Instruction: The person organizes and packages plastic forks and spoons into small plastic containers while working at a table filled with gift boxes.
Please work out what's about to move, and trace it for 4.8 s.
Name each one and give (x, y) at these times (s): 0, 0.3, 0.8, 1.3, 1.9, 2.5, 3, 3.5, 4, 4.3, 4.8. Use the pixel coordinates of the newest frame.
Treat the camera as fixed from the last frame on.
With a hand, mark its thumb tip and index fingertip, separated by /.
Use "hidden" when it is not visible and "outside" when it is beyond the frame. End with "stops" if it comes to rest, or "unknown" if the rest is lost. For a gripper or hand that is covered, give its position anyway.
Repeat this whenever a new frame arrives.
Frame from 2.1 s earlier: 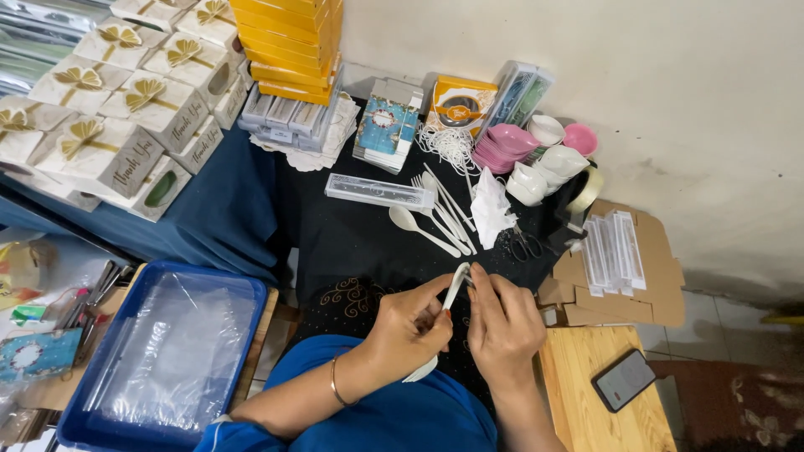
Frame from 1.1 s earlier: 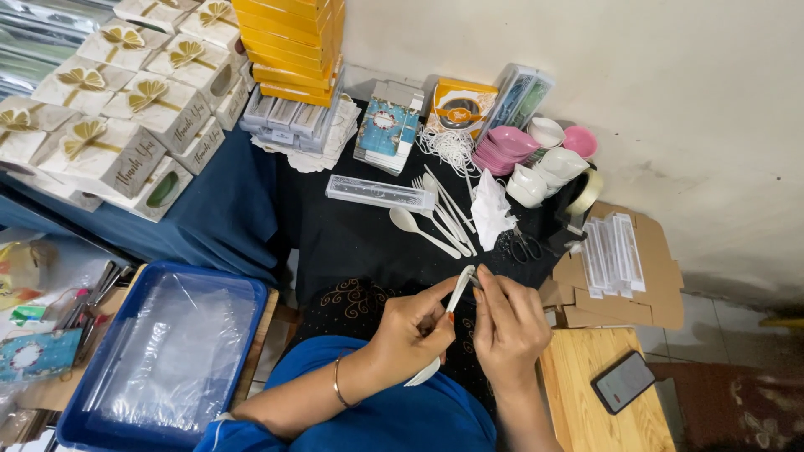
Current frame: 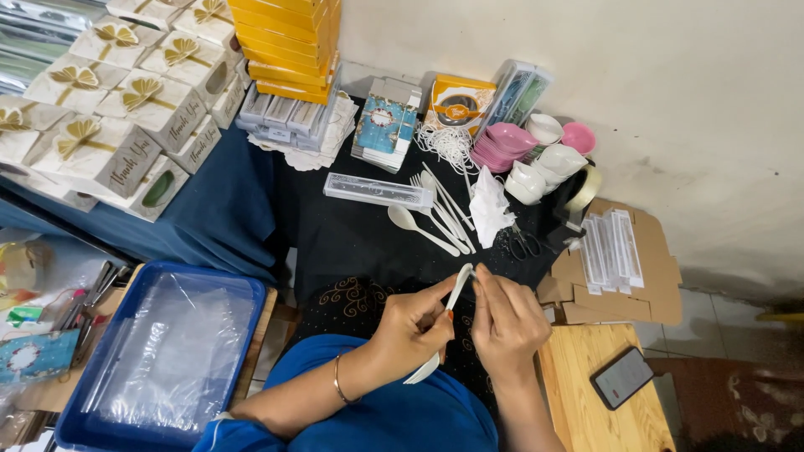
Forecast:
small metal cutting blade: (474, 277) (478, 279) (482, 285) (479, 284) (480, 285) (486, 291) (479, 286) (465, 276) (459, 271) (457, 268) (463, 271)
left hand: (453, 318)/(467, 272) (448, 315)/(465, 278) (452, 321)/(469, 283) (448, 326)/(469, 287) (443, 324)/(465, 287) (448, 326)/(472, 289) (449, 325)/(467, 281) (445, 316)/(454, 274) (441, 313)/(448, 273) stops
right hand: (479, 279)/(479, 268) (480, 281)/(484, 266) (487, 287)/(488, 274) (486, 287)/(483, 276) (485, 287)/(484, 278) (492, 294)/(490, 279) (483, 290)/(483, 275) (471, 285)/(469, 266) (465, 280)/(465, 263) stops

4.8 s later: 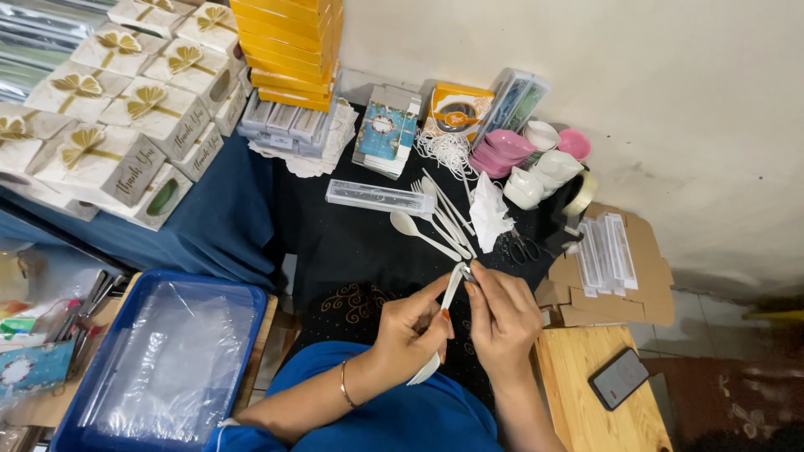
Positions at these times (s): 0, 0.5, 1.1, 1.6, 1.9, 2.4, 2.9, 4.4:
white plastic fork: (441, 321) (440, 320) (433, 319) (432, 317) (405, 325) (390, 279) (388, 261) (429, 236)
white plastic spoon: (422, 236) (422, 236) (422, 236) (422, 236) (422, 236) (422, 236) (430, 236) (419, 313)
small metal cutting blade: (469, 275) (465, 274) (463, 277) (456, 293) (474, 317) (487, 281) (444, 264) (490, 293)
left hand: (444, 314)/(457, 273) (445, 315)/(455, 276) (438, 311)/(449, 271) (435, 313)/(449, 274) (427, 319)/(459, 309) (393, 281)/(402, 270) (390, 268)/(402, 265) (400, 264)/(410, 237)
right hand: (472, 283)/(473, 267) (469, 280)/(469, 266) (465, 285)/(472, 267) (457, 296)/(455, 283) (460, 319)/(460, 301) (478, 274)/(472, 265) (455, 259)/(448, 249) (468, 286)/(461, 288)

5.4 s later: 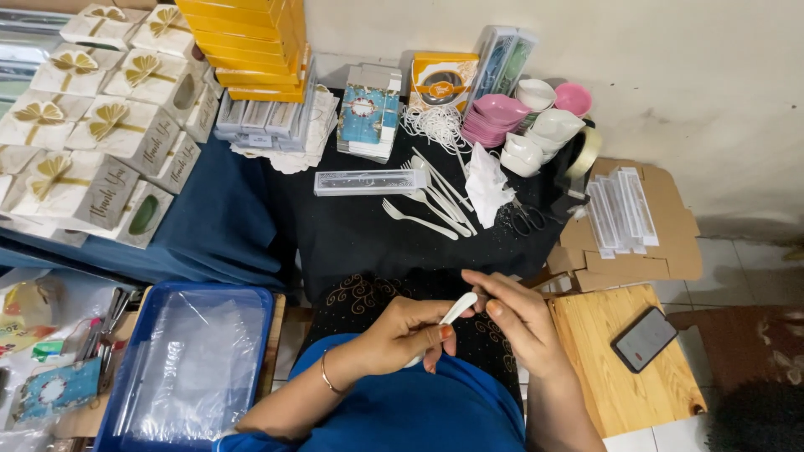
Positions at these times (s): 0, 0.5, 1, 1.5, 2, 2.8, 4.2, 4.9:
white plastic spoon: (437, 331) (431, 331) (437, 319) (442, 318) (446, 319) (441, 319) (434, 322) (436, 302)
small metal cutting blade: (482, 298) (488, 298) (493, 298) (479, 291) (465, 284) (477, 266) hidden hidden
left hand: (451, 332)/(474, 311) (447, 332)/(456, 347) (458, 321)/(477, 296) (448, 301)/(468, 285) (449, 295)/(468, 268) (448, 296)/(463, 273) (443, 302)/(462, 278) (441, 288)/(457, 277)
right hand: (489, 304)/(466, 272) (486, 313)/(461, 295) (469, 294)/(462, 288) (498, 284)/(490, 251) (471, 295)/(472, 263) (481, 279)/(479, 251) (495, 228)/(482, 224) (494, 267)/(478, 234)

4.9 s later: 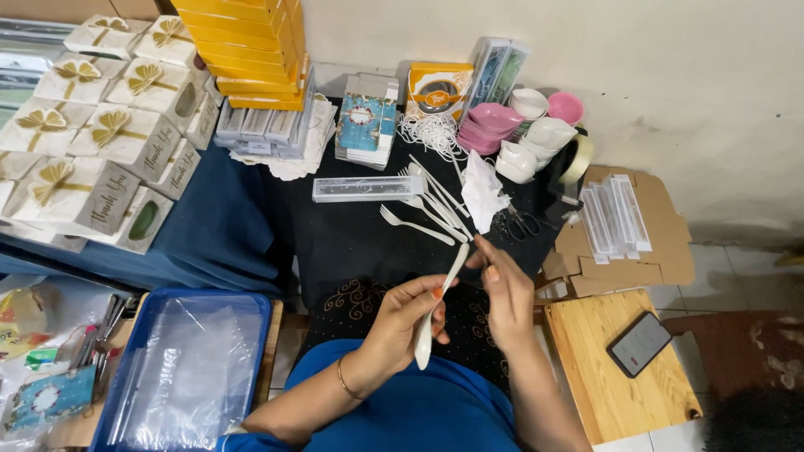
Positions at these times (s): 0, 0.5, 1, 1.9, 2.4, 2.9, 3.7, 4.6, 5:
white plastic fork: (415, 226) (415, 226) (415, 226) (415, 226) (415, 226) (410, 220) (458, 281) (500, 244) (478, 298)
white plastic spoon: (437, 305) (437, 303) (438, 303) (432, 302) (411, 299) (394, 288) (400, 300) (403, 271) (403, 272)
small metal cutting blade: hidden (451, 286) (463, 260) (470, 248) (493, 211) (495, 199) stops
left hand: (441, 292)/(457, 281) (437, 289)/(450, 266) (438, 289)/(451, 267) (437, 292)/(449, 272) (417, 290)/(434, 281) (398, 280)/(413, 270) (404, 298)/(426, 289) (402, 263)/(417, 272) (402, 264)/(419, 274)
right hand: (493, 271)/(477, 239) (456, 295)/(455, 269) (468, 273)/(469, 247) (459, 253)/(451, 250) (480, 207)/(495, 221) (411, 226)/(409, 218) (437, 290)/(434, 285) (505, 254)/(498, 237) (442, 304)/(441, 300)

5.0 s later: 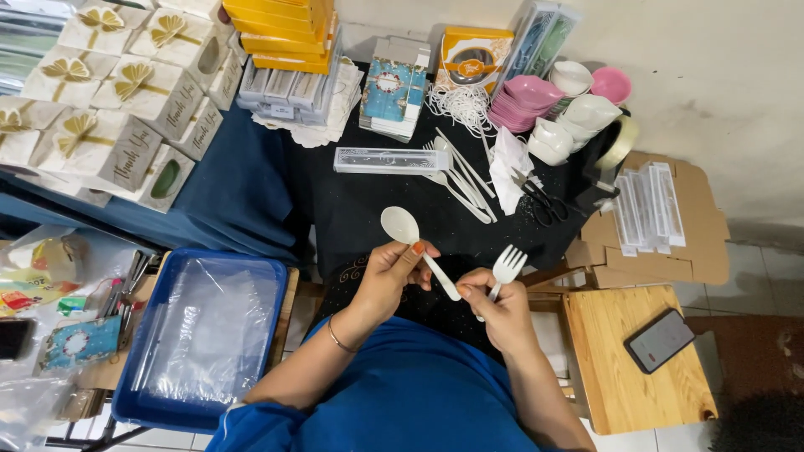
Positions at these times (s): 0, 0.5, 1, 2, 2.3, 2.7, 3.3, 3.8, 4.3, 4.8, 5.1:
white plastic fork: (498, 284) (492, 278) (494, 267) (454, 251) (500, 230) (459, 266) (434, 282) (449, 286) (432, 276) (419, 257) (421, 259)
white plastic spoon: (421, 251) (424, 259) (427, 254) (438, 289) (441, 290) (443, 278) (431, 286) (445, 291) (430, 280) (417, 262) (420, 265)
left hand: (420, 243)/(437, 254) (423, 249)/(441, 261) (427, 246)/(441, 257) (437, 280)/(450, 278) (444, 281)/(458, 275) (443, 270)/(455, 265) (435, 263)/(444, 282) (450, 299)/(455, 305) (436, 279)/(436, 293) (426, 257)/(428, 271) (430, 268)/(424, 275)
right hand: (459, 287)/(458, 283) (471, 274)/(464, 292) (474, 277)/(472, 266) (448, 243)/(444, 244) (484, 230)/(483, 212) (466, 279)/(461, 256) (438, 286)/(436, 272) (476, 262)/(471, 256) (468, 261)/(456, 255) (494, 245)/(488, 238) (470, 243)/(463, 229)

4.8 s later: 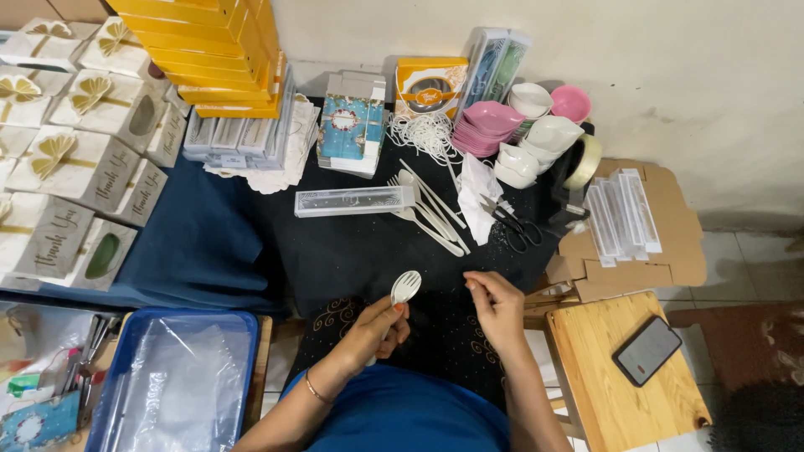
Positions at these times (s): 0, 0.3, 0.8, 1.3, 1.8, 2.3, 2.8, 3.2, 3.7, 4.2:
white plastic fork: (393, 308) (396, 310) (409, 325) (487, 292) (532, 243) (542, 241) (538, 244) (517, 247) (502, 250) (443, 243)
white plastic spoon: (393, 310) (396, 313) (409, 328) (487, 296) (532, 247) (542, 247) (538, 250) (517, 253) (503, 254) (443, 247)
long clear plastic cutlery box: (354, 200) (354, 200) (354, 200) (358, 202) (383, 208) (411, 236) (419, 242) (421, 243) stops
left hand: (401, 303)/(405, 318) (407, 315)/(402, 324) (417, 335)/(420, 347) (354, 217)/(354, 183) (373, 228)/(374, 195) (409, 257)/(403, 224) (416, 262)/(407, 231) stops
right hand: (471, 283)/(464, 276) (446, 285)/(437, 270) (423, 312)/(414, 309) (518, 285)/(514, 277) (577, 239)/(576, 233) (597, 244)/(597, 236) (592, 248)/(588, 237) (567, 249)/(559, 244) (540, 243)/(530, 236) (467, 234)/(467, 223)

